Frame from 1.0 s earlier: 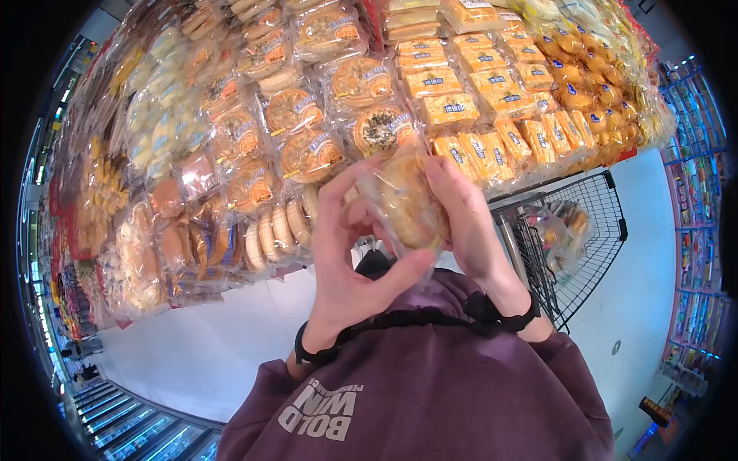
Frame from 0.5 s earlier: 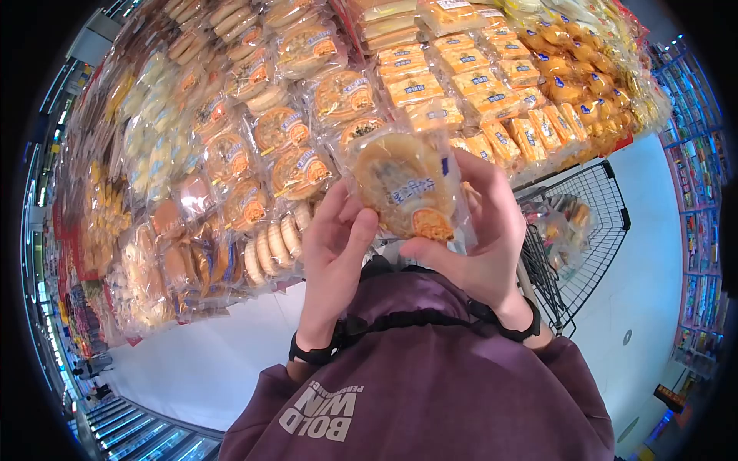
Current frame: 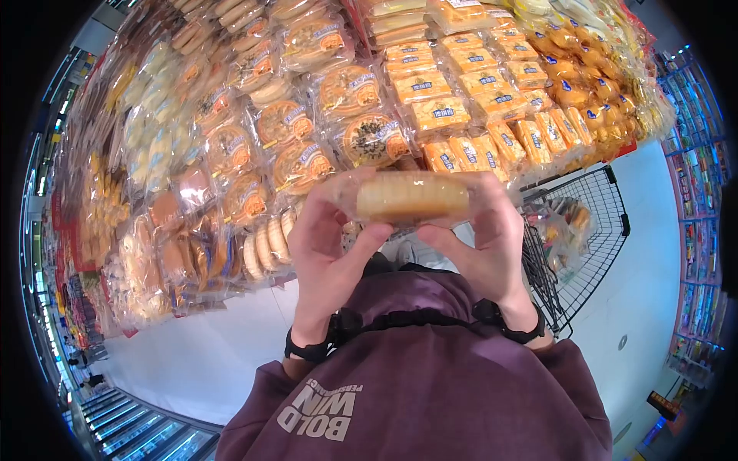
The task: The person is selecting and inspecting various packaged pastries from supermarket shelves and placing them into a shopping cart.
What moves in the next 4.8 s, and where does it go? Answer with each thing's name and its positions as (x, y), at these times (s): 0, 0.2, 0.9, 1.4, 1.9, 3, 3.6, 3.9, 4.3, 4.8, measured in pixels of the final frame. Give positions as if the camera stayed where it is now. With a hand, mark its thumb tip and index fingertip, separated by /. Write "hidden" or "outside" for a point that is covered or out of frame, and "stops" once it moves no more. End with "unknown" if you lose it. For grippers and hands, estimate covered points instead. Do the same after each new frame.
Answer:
round pastry in clear wrapper: (412, 197) (413, 232) (404, 208) (420, 223) (431, 210) (281, 175) (281, 116) stops
left hand: (387, 226)/(355, 173) (394, 237)/(379, 199) (378, 215)/(334, 149) (342, 210)/(386, 192) (399, 248)/(374, 163) (250, 231)/(207, 193) (238, 232)/(232, 216) (248, 231)/(241, 215) (257, 240)/(251, 226) (300, 295)/(313, 287)
right hand: (420, 231)/(433, 185) (422, 244)/(433, 199) (467, 207)/(481, 158) (436, 236)/(446, 198) (469, 238)/(455, 220) (280, 197)/(230, 147) (279, 139)/(246, 98) (276, 140)/(247, 101) (272, 141)/(246, 110) (514, 256)/(527, 240)

